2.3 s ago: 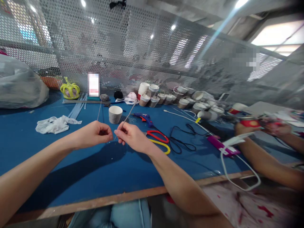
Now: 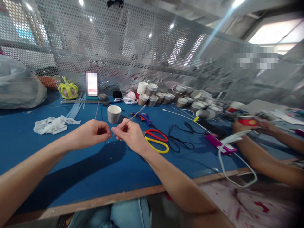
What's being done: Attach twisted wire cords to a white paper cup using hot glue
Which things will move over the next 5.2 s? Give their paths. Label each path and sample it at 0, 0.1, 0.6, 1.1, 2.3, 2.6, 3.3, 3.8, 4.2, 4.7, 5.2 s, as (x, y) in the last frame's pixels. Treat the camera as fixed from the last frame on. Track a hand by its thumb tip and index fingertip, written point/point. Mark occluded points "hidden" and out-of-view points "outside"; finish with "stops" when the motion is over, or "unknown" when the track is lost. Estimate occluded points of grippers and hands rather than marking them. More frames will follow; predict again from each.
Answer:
thin wire wrapped in gray yarn: (128, 120) (129, 120) (129, 121) (129, 120) (134, 118) (129, 119) (131, 117) (132, 118) (128, 119) (133, 116) (131, 118)
left hand: (110, 136)/(108, 140) (110, 136)/(108, 140) (111, 136)/(107, 139) (114, 134)/(108, 139) (114, 130)/(111, 126) (116, 130)/(112, 127) (112, 131)/(111, 133) (116, 130)/(113, 134) (116, 130)/(113, 133) (111, 132)/(111, 134) (116, 132)/(114, 135)
right hand: (111, 128)/(119, 131) (111, 128)/(119, 131) (111, 128)/(117, 132) (109, 129)/(116, 130) (118, 122)/(121, 124) (119, 120)/(120, 125) (116, 125)/(119, 128) (121, 118)/(122, 123) (119, 120)/(121, 126) (118, 122)/(120, 126) (120, 119)/(122, 125)

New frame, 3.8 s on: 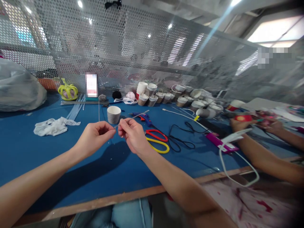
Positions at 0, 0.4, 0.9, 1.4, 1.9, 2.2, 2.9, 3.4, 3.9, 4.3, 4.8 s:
thin wire wrapped in gray yarn: (132, 118) (128, 119) (133, 117) (130, 118) (129, 118) (127, 119) (128, 120) (121, 126) (118, 137) (115, 147) (114, 149)
left hand: (116, 131)/(113, 135) (115, 130)/(113, 134) (111, 132)/(110, 135) (115, 133)/(114, 136) (117, 134)/(115, 137) (115, 132)/(112, 136) (118, 131)/(115, 134) (117, 134)/(118, 131) (115, 134)/(117, 135) (112, 126)/(110, 127) (112, 128)/(110, 128)
right hand: (120, 119)/(121, 124) (119, 121)/(120, 127) (118, 123)/(120, 127) (120, 120)/(121, 126) (120, 119)/(122, 126) (117, 125)/(119, 129) (120, 119)/(121, 127) (116, 126)/(121, 133) (113, 127)/(118, 138) (110, 134)/(114, 134) (110, 135)/(111, 137)

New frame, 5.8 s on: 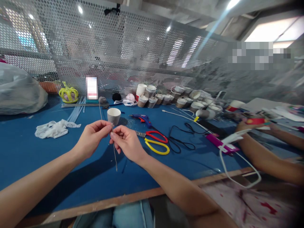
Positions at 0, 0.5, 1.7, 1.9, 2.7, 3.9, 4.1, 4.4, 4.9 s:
thin wire wrapped in gray yarn: (114, 150) (113, 146) (95, 143) (94, 142) (92, 141) (83, 126) (86, 130) (88, 132) (86, 130)
scissors with red and yellow handles: (150, 139) (150, 139) (150, 139) (150, 139) (145, 141) (126, 149) (121, 147) (118, 145) (120, 144)
strand of gray yarn: (101, 114) (103, 114) (107, 114) (107, 114) (106, 116) (101, 111) (102, 114) (103, 116) (105, 123)
left hand: (113, 126)/(112, 127) (112, 127)/(110, 127) (110, 127)/(107, 129) (108, 126)/(105, 127) (106, 126)/(103, 127) (95, 115)/(93, 116) (99, 118)/(96, 119) (100, 121)/(98, 123) (97, 119)/(95, 120)
right hand: (110, 133)/(112, 136) (112, 132)/(112, 132) (116, 131)/(119, 135) (116, 132)/(117, 134) (150, 148)/(144, 132) (127, 136)/(115, 150) (120, 134)/(111, 145) (115, 136)/(110, 144) (112, 137)/(113, 144)

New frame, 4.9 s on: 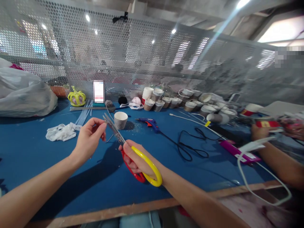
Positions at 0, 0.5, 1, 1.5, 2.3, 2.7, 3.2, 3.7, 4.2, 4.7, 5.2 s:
thin wire wrapped in gray yarn: (95, 135) (90, 131) (93, 135) (93, 135) (94, 135) (94, 135) (95, 137) (96, 137) (97, 138) (100, 144) (101, 144)
scissors with red and yellow handles: (129, 151) (153, 152) (153, 152) (152, 149) (155, 144) (152, 148) stops
left hand: (106, 124)/(104, 125) (95, 115)/(93, 115) (101, 120)/(99, 119) (102, 121)/(100, 121) (103, 121)/(101, 121) (103, 122)/(102, 121) (105, 122)/(103, 123) (105, 124)/(103, 124) (106, 124)/(104, 124) (111, 126)/(107, 128) (112, 128)/(109, 130)
right hand: (121, 143)/(121, 150) (152, 157)/(147, 148) (143, 152)/(140, 147) (143, 145)/(141, 148) (143, 134)/(144, 136) (140, 132)/(141, 135) (147, 141)/(146, 141) (144, 128)/(148, 135) (132, 138)/(134, 138) (143, 140)/(148, 148) (212, 204)/(202, 194)

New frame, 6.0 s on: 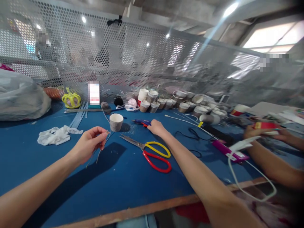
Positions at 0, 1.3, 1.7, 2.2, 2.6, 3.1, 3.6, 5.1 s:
thin wire wrapped in gray yarn: (97, 149) (103, 150) (103, 150) (104, 151) (99, 149) (91, 142) (91, 142) (91, 145)
blue hot glue gun: (145, 124) (126, 128) (126, 129) (127, 128) (131, 125) (130, 133) stops
left hand: (109, 133)/(106, 135) (116, 141)/(114, 143) (115, 141)/(114, 142) (115, 141)/(115, 142) (111, 135)/(109, 137) (104, 129)/(102, 130) stops
right hand: (148, 127)/(148, 125) (116, 140)/(117, 142) (117, 138)/(116, 141) (117, 139)/(118, 141) (121, 135)/(121, 134) (124, 141)/(126, 145) (123, 143)/(125, 148) (125, 143)/(128, 149)

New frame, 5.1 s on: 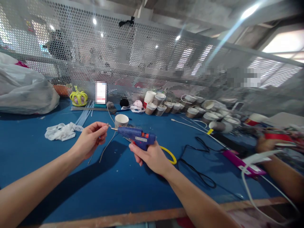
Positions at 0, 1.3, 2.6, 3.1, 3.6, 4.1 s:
blue hot glue gun: (137, 136) (149, 128) (157, 114) (150, 124) (148, 127) (147, 127)
right hand: (130, 145)/(133, 151) (141, 135)/(137, 140) (151, 118)/(150, 123) (146, 123)/(150, 130) (153, 127)/(152, 128) (151, 126)/(154, 127)

